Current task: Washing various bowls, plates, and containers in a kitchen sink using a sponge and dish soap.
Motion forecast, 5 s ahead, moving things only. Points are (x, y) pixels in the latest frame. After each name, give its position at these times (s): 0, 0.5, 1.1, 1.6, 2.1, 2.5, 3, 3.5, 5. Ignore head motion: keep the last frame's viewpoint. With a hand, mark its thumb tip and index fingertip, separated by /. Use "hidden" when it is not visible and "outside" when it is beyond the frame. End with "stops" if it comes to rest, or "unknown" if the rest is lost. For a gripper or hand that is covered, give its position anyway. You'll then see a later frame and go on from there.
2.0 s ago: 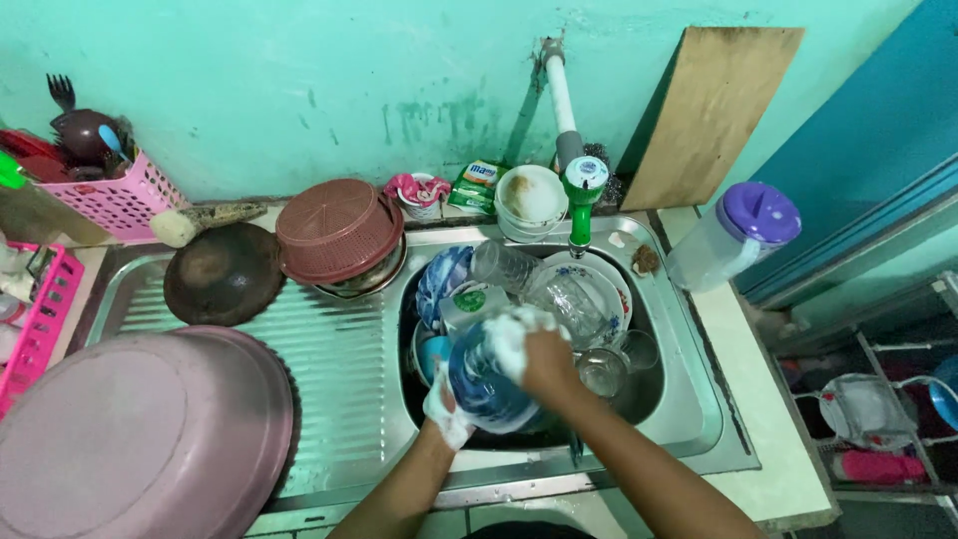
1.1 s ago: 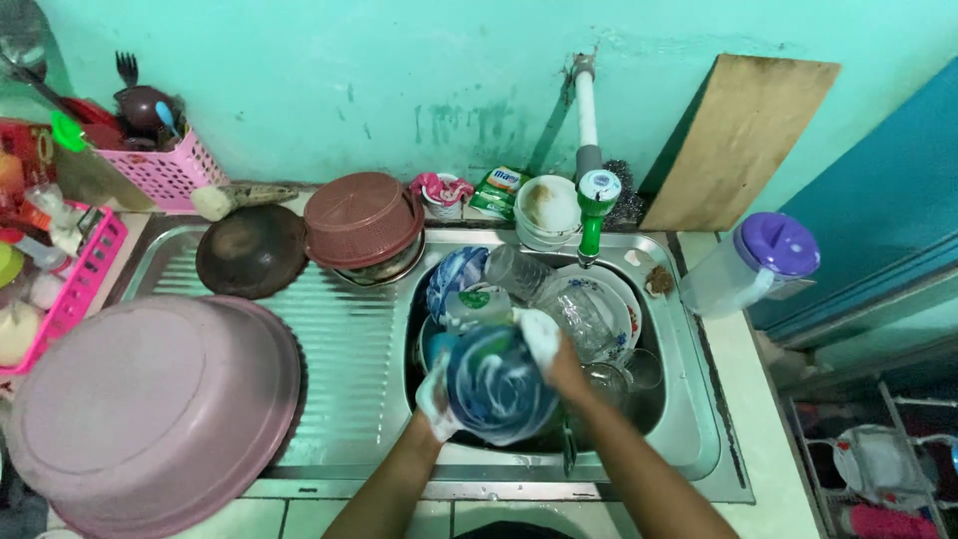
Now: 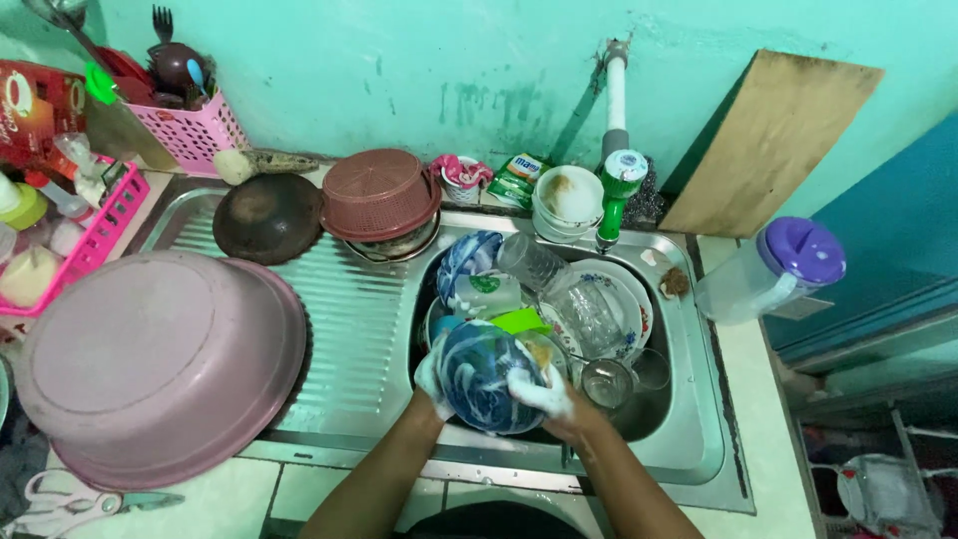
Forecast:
blue translucent bowl: (491, 377) (500, 350) (513, 366) (506, 349) (490, 336) (525, 347) (499, 340) (502, 348) (521, 344)
soapy yellow sponge: (534, 362) (491, 405) (500, 330) (528, 330) (524, 337) (492, 337) (541, 309) (533, 307) (488, 330)
left hand: (453, 327)/(484, 326) (464, 355)/(470, 338) (469, 380)/(460, 333) (473, 380)/(446, 328) (453, 363)/(427, 308) (483, 377)/(463, 326) (470, 359)/(448, 307) (469, 358)/(469, 338) (475, 331)/(470, 321)
right hand: (516, 387)/(516, 351) (502, 414)/(507, 402) (504, 356)/(506, 361) (534, 358)/(533, 352) (505, 359)/(513, 349) (488, 346)/(495, 353) (522, 308)/(539, 305) (532, 308)/(534, 294) (486, 360)/(480, 343)

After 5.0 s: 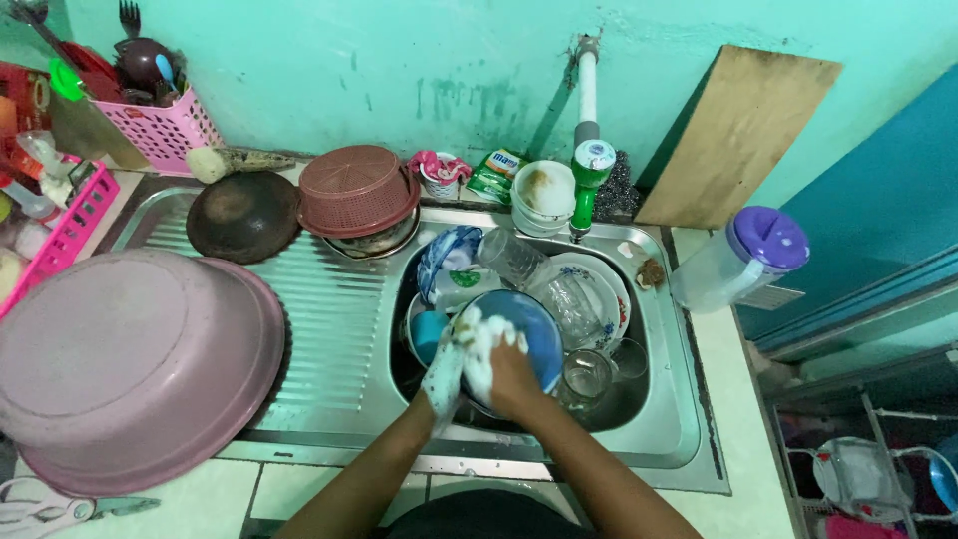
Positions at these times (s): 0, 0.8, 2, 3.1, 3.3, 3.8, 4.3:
blue translucent bowl: (509, 349) (507, 351) (491, 332) (492, 338) (496, 332) (499, 340) (491, 364)
soapy yellow sponge: (476, 335) (483, 342) (489, 348) (473, 359) (477, 353) (543, 319) (521, 321)
left hand: (462, 337)/(458, 326) (469, 330)/(472, 325) (446, 319)/(448, 306) (459, 334)/(457, 310) (453, 331)/(444, 319) (450, 314)/(498, 321) (445, 322)/(472, 331)
right hand: (474, 365)/(468, 348) (476, 356)/(474, 334) (485, 373)/(480, 332) (462, 370)/(456, 345) (467, 389)/(461, 349) (521, 318)/(520, 299) (497, 320)/(503, 307)

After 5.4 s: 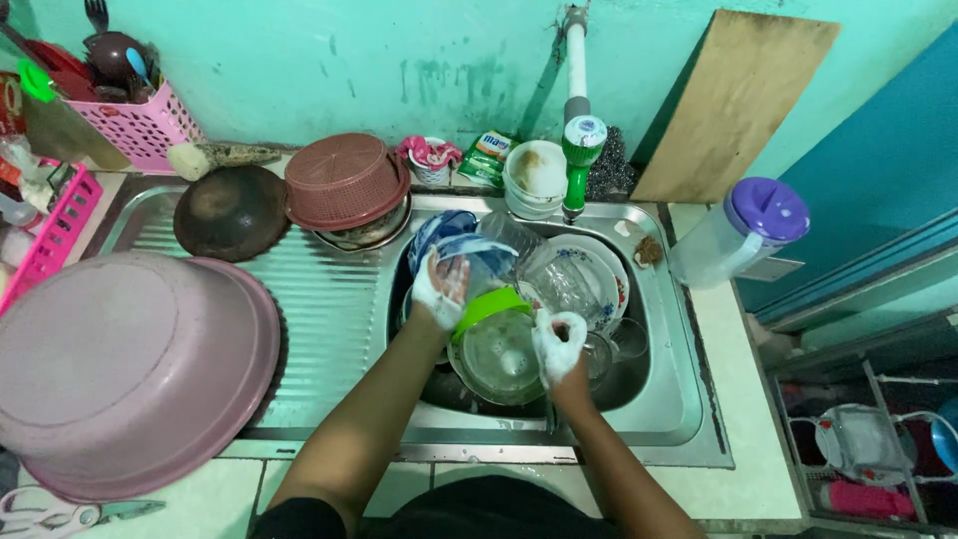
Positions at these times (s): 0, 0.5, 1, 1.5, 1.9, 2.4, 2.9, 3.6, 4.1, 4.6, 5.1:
blue translucent bowl: (476, 266) (484, 287) stops
soapy yellow sponge: (551, 335) (565, 323) (557, 329) (545, 335) (512, 414) (528, 408) (562, 341) (488, 328) (506, 371) (484, 348) (515, 323)
clear plastic cup: (509, 352) (509, 352) (497, 329) (507, 341) (518, 338) (563, 324) (609, 311) (599, 309) stops
clear glass bowl: (501, 358) (501, 358) (501, 358) (501, 358) (501, 358) (511, 339) (492, 328) (500, 349) (496, 343) (504, 348) (496, 346)
left hand: (431, 249)/(443, 254) (484, 307)/(491, 310) (465, 363)/(459, 331) (478, 354)/(461, 324) (481, 358)/(450, 325) (489, 352)/(495, 309) (460, 336)/(470, 305) (481, 376)/(471, 341) (488, 361)/(476, 323) (483, 355)/(472, 326) (473, 373)/(461, 329)
right hand: (544, 319)/(552, 322) (562, 313)/(572, 307) (546, 327)/(555, 316) (541, 328)/(553, 321) (505, 380)/(491, 370) (526, 368)/(529, 333) (591, 312)/(570, 311) (507, 354)/(505, 347) (529, 368)/(536, 372) (471, 383)/(472, 364) (543, 363)/(542, 359)

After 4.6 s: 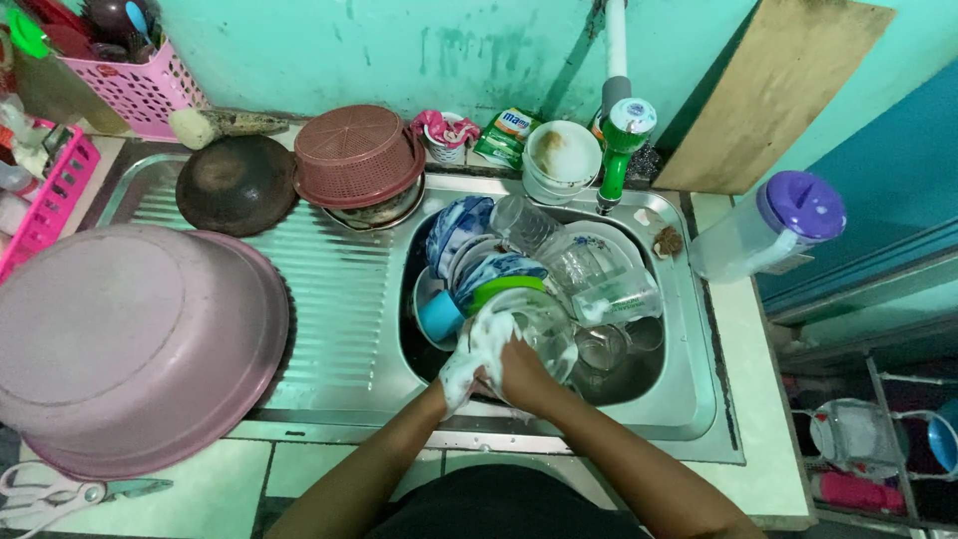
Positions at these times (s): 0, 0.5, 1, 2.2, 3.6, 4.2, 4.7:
soapy yellow sponge: (494, 335) (526, 311) (522, 359) (524, 351) (554, 337) (524, 311) (469, 334)
clear glass bowl: (522, 341) (512, 336) (516, 339) (521, 349) (519, 338) (489, 348) (492, 341)
left hand: (492, 343)/(480, 311) (481, 360)/(468, 314) (485, 366)/(469, 309) (488, 364)/(486, 311) (464, 317)/(481, 312) (429, 304)/(474, 308) (426, 302)/(474, 313)
right hand: (480, 372)/(481, 352) (553, 352)/(552, 347) (536, 375)/(520, 369) (550, 375)/(548, 369) (534, 332)/(526, 323) (511, 318)/(504, 297) (445, 352)/(444, 346)

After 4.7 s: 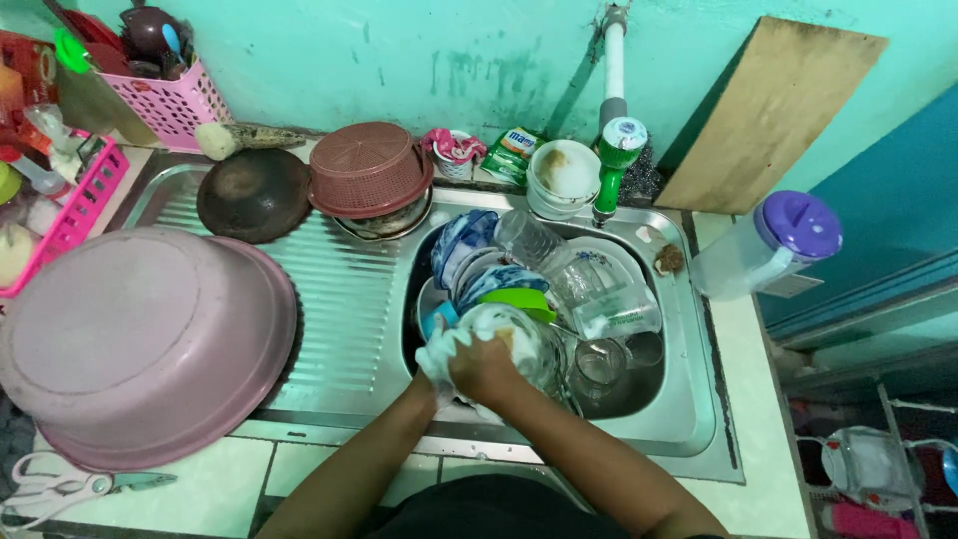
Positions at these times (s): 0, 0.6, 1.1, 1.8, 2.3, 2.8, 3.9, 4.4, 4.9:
soapy yellow sponge: (477, 343) (522, 301) (477, 360) (543, 308) (485, 344) (567, 320) (565, 320) (567, 320) (567, 328)
clear glass bowl: (500, 350) (493, 358) (494, 353) (500, 349) (498, 332) (506, 336) (492, 283) stops
left hand: (437, 311)/(483, 324) (440, 314)/(484, 320) (443, 314)/(486, 329) (443, 302)/(491, 314) (433, 304)/(487, 303) (443, 304)/(491, 303) (475, 268)/(488, 282) (481, 357)/(468, 357) (501, 371)/(472, 333)
right hand: (453, 359)/(452, 354) (523, 312)/(527, 313) (459, 391)/(453, 376) (518, 314)/(514, 292) (486, 382)/(474, 359) (558, 305)/(549, 317) (570, 333)/(564, 322) (564, 340)/(560, 330) (566, 346)/(565, 335)

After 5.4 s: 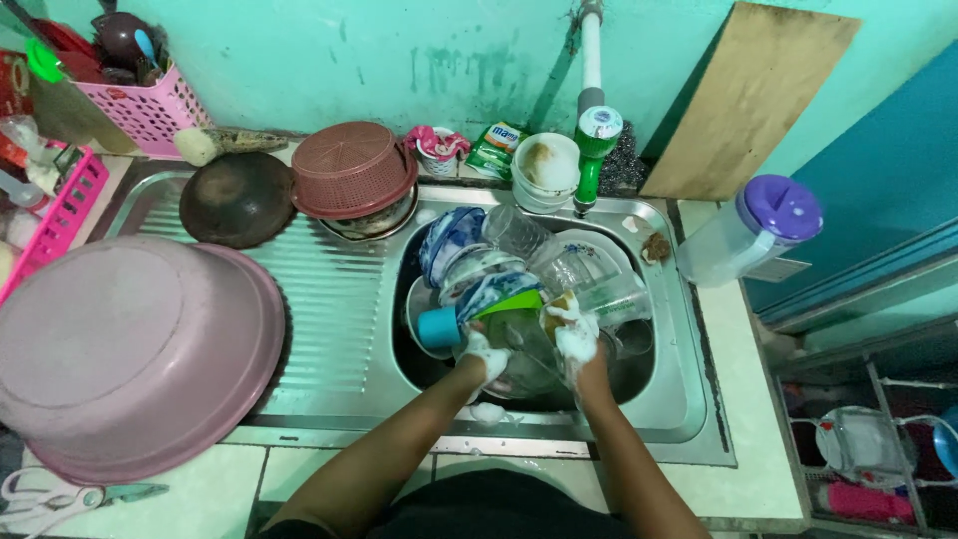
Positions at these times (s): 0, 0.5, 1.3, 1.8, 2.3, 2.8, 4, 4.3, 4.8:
soapy yellow sponge: (560, 317) (571, 321) (561, 308) (499, 335) (529, 349) (484, 355) (513, 352) (504, 328) (506, 363)
left hand: (499, 341)/(481, 326) (479, 368)/(491, 374) (488, 354)/(512, 338) (486, 369)/(474, 339) (492, 362)/(486, 332) (483, 366)/(479, 339) (482, 373)/(470, 330) stops
right hand: (562, 335)/(560, 326) (576, 332)/(573, 322) (561, 306)/(562, 294) (482, 358)/(496, 322) (538, 358)/(548, 366) (505, 394)/(505, 374) (532, 377)/(526, 367) (520, 340)/(522, 345) (525, 393)/(514, 383)

